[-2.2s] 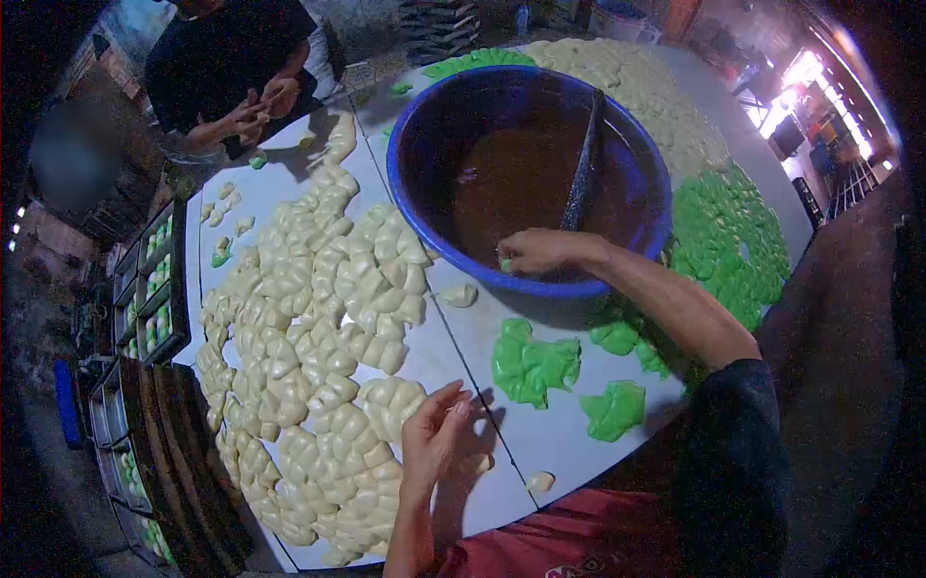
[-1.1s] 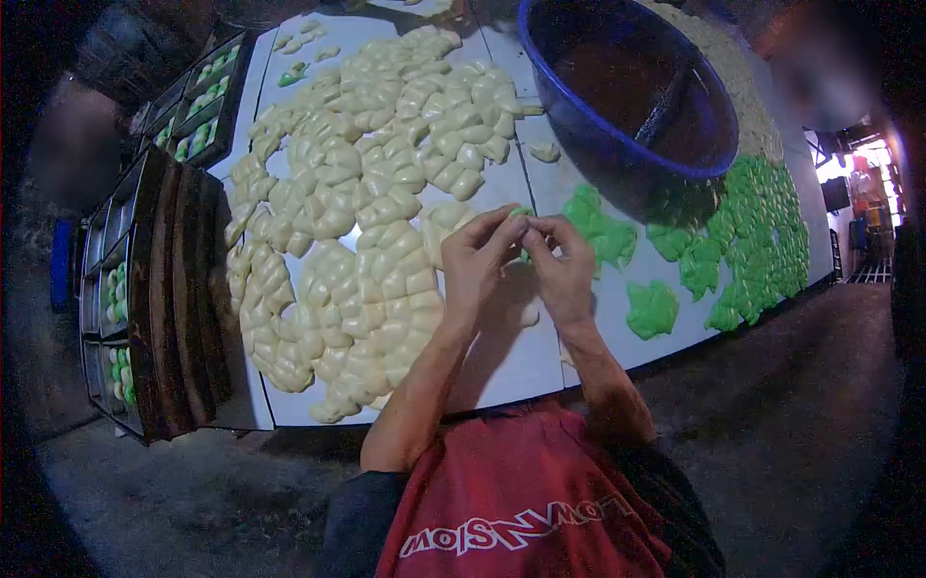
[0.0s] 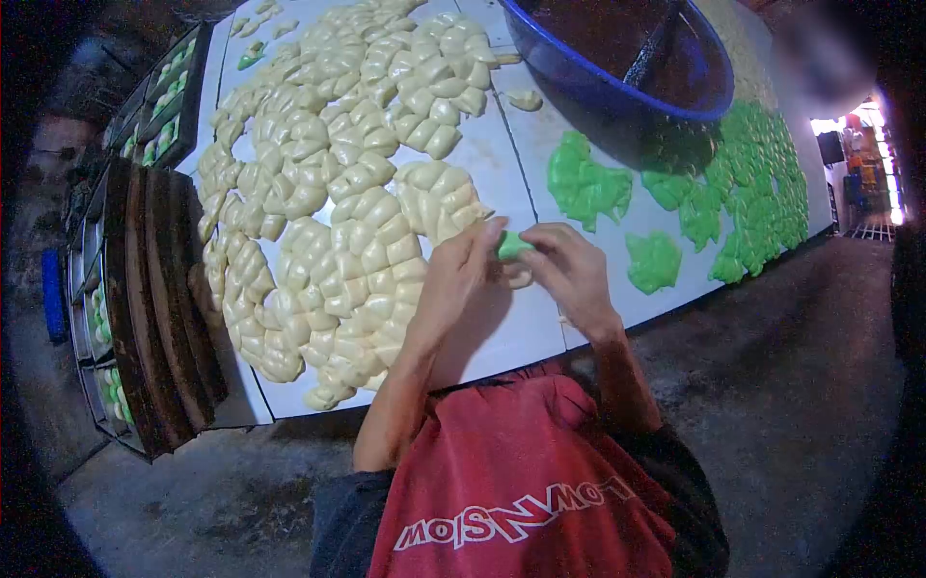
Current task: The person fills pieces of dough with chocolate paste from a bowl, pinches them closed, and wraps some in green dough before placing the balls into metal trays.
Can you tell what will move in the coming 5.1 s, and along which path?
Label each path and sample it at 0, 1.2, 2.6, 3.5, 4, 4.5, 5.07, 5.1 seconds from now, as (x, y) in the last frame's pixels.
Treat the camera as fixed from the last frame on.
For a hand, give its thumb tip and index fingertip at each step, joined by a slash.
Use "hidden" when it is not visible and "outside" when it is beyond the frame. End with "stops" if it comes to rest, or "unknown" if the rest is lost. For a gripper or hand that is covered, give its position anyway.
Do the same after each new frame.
green dough piece: (511, 247) (514, 277) stops
white dough piece: hidden (449, 172) (521, 162) (568, 143) (587, 164) (632, 52) (589, 81) (591, 78)
left hand: (497, 228)/(507, 227) (432, 183)/(441, 155) (502, 192)/(485, 163) (493, 174)/(466, 139) (581, 144)/(561, 101) (597, 154)/(569, 108) (548, 150)/(541, 140) (551, 151)/(544, 141)
right hand: (524, 260)/(524, 238) (446, 177)/(460, 170) (510, 159)/(508, 154) (593, 145)/(571, 122) (574, 173)/(588, 153) (633, 37)/(628, 36) (582, 75)/(579, 78) (582, 70)/(580, 75)

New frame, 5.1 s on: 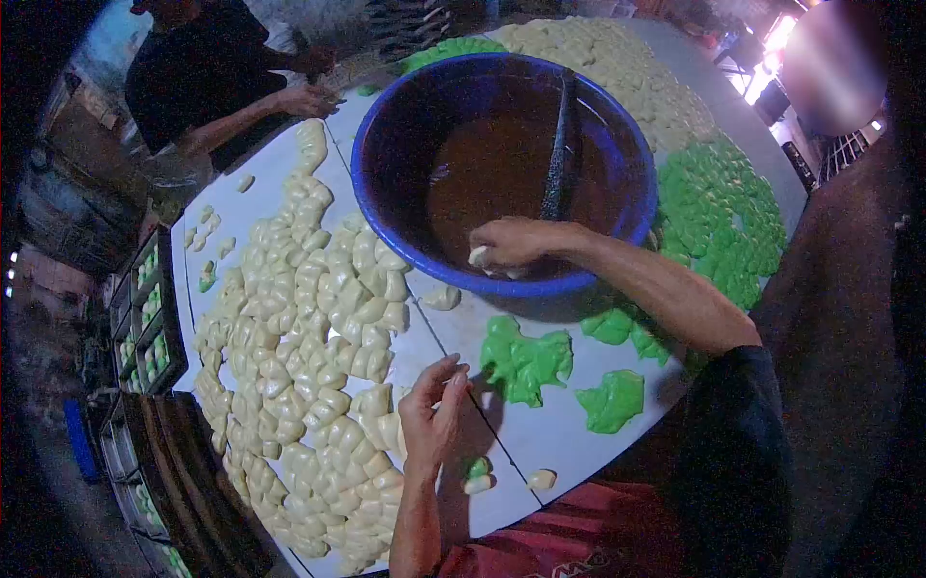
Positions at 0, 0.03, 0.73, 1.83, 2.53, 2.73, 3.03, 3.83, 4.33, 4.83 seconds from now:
green dough piece: (477, 467) (477, 467) (477, 467) (477, 467) (477, 467) (477, 467) (475, 468) (106, 489) (124, 445) (126, 447)
white dough ball: (479, 484) (479, 484) (479, 484) (479, 484) (479, 484) (479, 484) hidden hidden (131, 454) (129, 457)
white dough piece: (492, 262) (492, 260) (461, 385) (448, 436) (464, 449) (463, 454) hidden hidden (120, 435) (124, 437)
left hand: (459, 377)/(455, 358) (461, 377)/(458, 359) (431, 398)/(444, 384) (438, 449)/(444, 424) (431, 464)/(417, 435) (465, 505)/(427, 475) (488, 482)/(451, 460) (117, 494)/(87, 469) (139, 453)/(130, 444) (110, 473)/(91, 453)
right hand: (482, 262)/(484, 258) (478, 259)/(483, 257) (479, 412)/(465, 369) (445, 440)/(451, 430) (478, 456)/(473, 442) (474, 456)/(471, 442) (460, 471)/(458, 458) (95, 491)/(97, 474) (114, 446)/(109, 432) (321, 393)/(330, 368)

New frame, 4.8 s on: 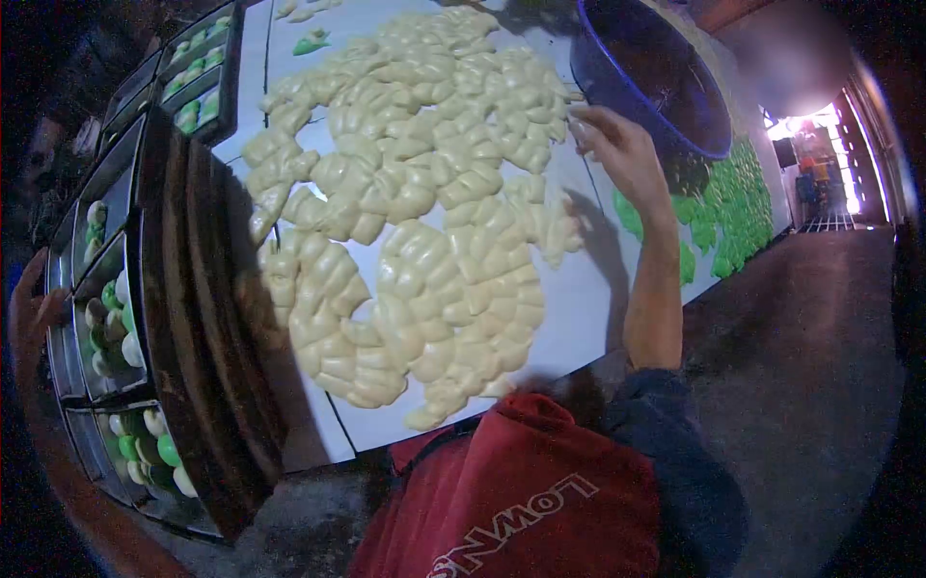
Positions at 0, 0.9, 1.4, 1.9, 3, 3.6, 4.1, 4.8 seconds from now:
white dough piece: hidden (591, 214) (603, 212) (640, 205) (614, 112) (691, 114) (642, 201) (617, 232)
left hand: (53, 277)/(34, 243) (581, 227)/(574, 206) (580, 230)/(577, 217) (659, 218)/(646, 194) (632, 197)/(616, 184) (677, 166)/(663, 156) (633, 198)/(625, 194) (624, 216)/(611, 212)
right hand: (580, 130)/(575, 119) (603, 210)/(593, 205) (619, 214)/(613, 209) (652, 208)/(637, 197) (620, 112)/(616, 107) (701, 94)/(690, 97) (668, 210)/(659, 186) (628, 250)/(627, 222)

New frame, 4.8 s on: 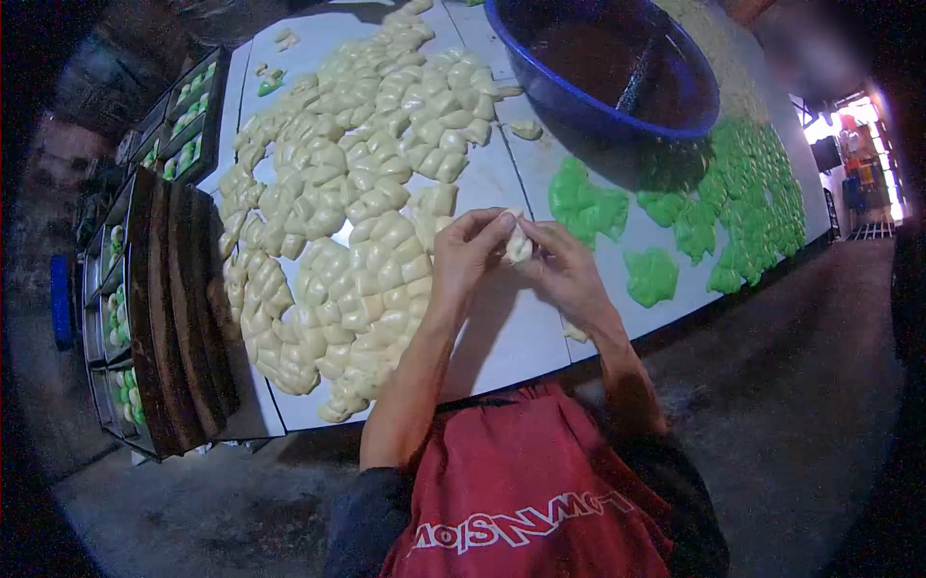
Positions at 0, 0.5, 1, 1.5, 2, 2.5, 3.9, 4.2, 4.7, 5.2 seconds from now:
white dough piece: (517, 240) (529, 265) (528, 298) stops
green dough piece: hidden hidden hidden (615, 201) (594, 169) (598, 172) (610, 124) (556, 60) (574, 74) (564, 165)
left hand: (509, 220)/(507, 217) (525, 260)/(532, 243) (516, 278)/(512, 263) (543, 256)/(536, 232) (580, 186)/(571, 171) (594, 190)/(579, 161) (644, 146)/(582, 102) (564, 170)/(554, 157) (552, 159)/(546, 154) (531, 164)/(538, 165)
right hand: (521, 261)/(519, 228) (530, 243)/(545, 246) (529, 303)/(527, 290) (633, 201)/(631, 191) (597, 171)/(595, 179) (604, 181)/(598, 173) (628, 97)/(616, 97) (557, 65)/(552, 63) (562, 53)/(557, 61) (584, 165)/(574, 141)

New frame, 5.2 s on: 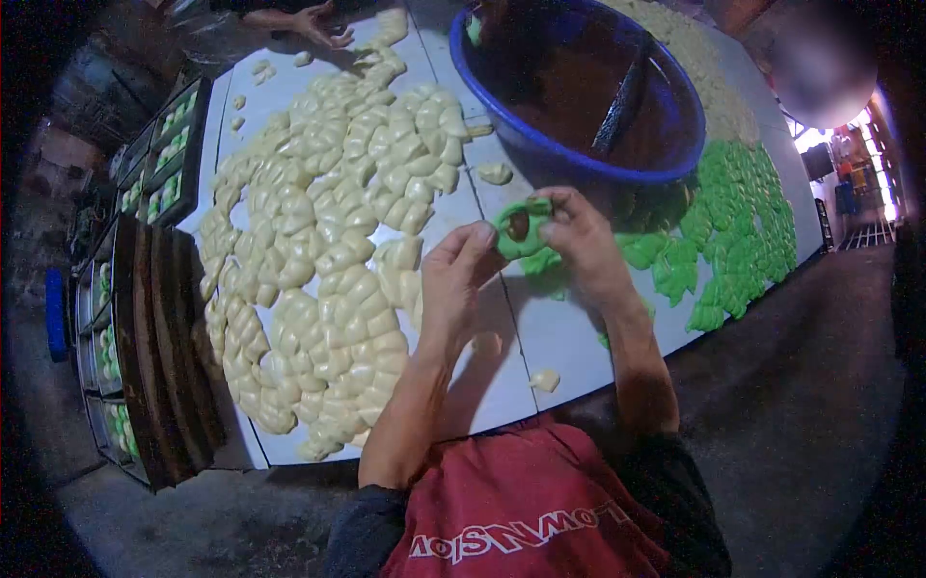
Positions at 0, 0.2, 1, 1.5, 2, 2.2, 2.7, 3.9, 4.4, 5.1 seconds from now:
green dough piece: (521, 228) (488, 257) (486, 300) (485, 320) (489, 324) (487, 330) (484, 345) stops
green dough piece: hidden hidden hidden hidden hidden hidden (531, 250) (557, 240) (554, 245) (598, 243)
left hand: (484, 230)/(495, 227) (474, 259)/(477, 246) (477, 295)/(484, 280) (480, 308)/(484, 300) (493, 356)/(488, 306) (488, 375)/(484, 327) (525, 280)/(501, 244) (535, 254)/(534, 244) (521, 251)/(509, 205) (575, 252)/(573, 242)
right hand: (541, 231)/(533, 200) (488, 280)/(495, 243) (484, 299)/(499, 277) (486, 329)/(490, 302) (496, 327)/(493, 311) (492, 344)/(490, 333) (545, 244)/(539, 223) (547, 242)/(551, 240) (581, 247)/(581, 223) (593, 255)/(597, 239)

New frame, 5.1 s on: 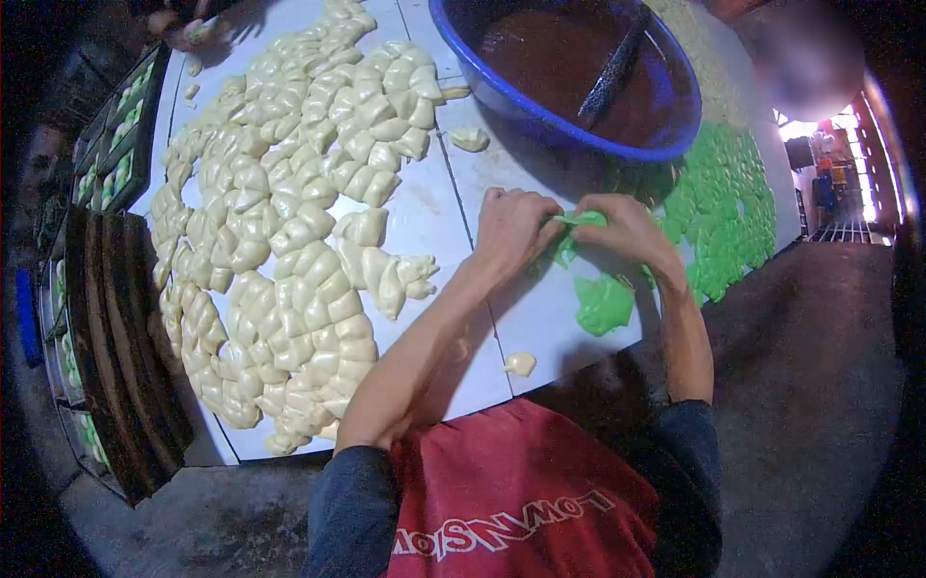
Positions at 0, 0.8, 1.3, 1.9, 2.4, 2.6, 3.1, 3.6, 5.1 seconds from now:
green dough piece: (583, 221) (543, 222) (551, 175) (494, 93) (547, 101) (506, 190) (437, 256) (441, 290) (451, 373)
left hand: (558, 229)/(555, 218) (538, 233)/(533, 209) (602, 202)/(514, 103) (452, 196)/(446, 181) (508, 140)/(522, 138) (476, 196)/(494, 190) (432, 258)/(429, 236) (430, 288)/(439, 267) (451, 385)/(418, 342)
right hand: (578, 234)/(582, 216) (554, 221)/(552, 206) (575, 163)/(562, 149) (495, 102)/(491, 97) (547, 59)/(532, 63) (522, 164)/(510, 156) (442, 268)/(441, 250) (438, 304)/(449, 281) (464, 338)/(468, 318)

